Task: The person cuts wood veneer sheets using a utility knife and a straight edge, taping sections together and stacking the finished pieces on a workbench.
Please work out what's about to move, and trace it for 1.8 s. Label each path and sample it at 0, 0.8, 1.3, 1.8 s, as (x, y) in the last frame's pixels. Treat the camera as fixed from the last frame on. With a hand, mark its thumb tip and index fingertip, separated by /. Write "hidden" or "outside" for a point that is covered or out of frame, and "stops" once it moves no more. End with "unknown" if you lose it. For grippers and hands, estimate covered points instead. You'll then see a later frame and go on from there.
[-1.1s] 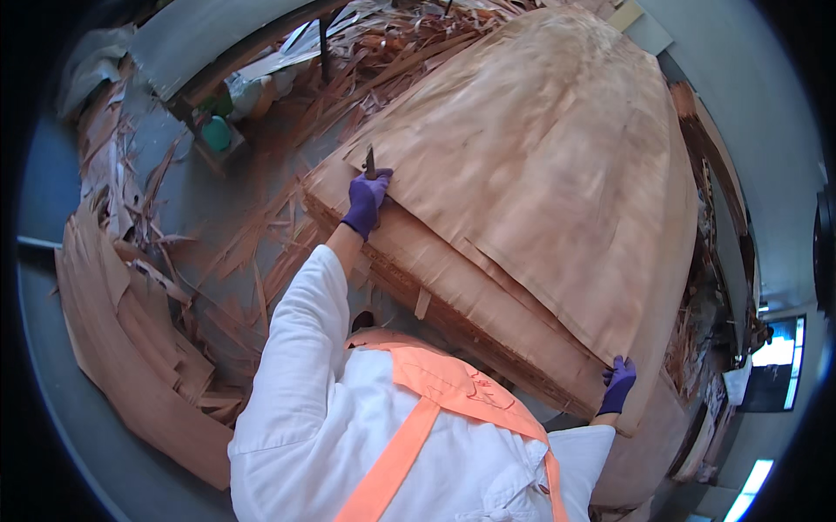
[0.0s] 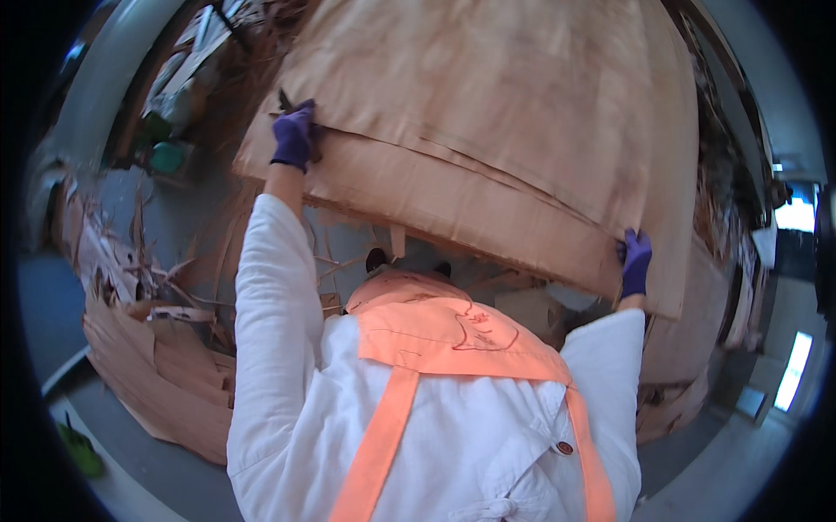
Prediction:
large wood veneer sheet: (483, 85) (508, 95) (522, 38) (542, 33)
utility knife: (285, 103) (270, 109) (415, 140) (409, 137)
thin wooden straight edge: hidden hidden (612, 283) (606, 242)
left hand: (310, 105)/(312, 101) (299, 117)/(302, 109) (404, 145)/(410, 121) (401, 143)/(405, 121)
right hand: (630, 229)/(628, 230) (635, 263)/(625, 270) (594, 320)/(590, 322) (599, 258)/(592, 258)

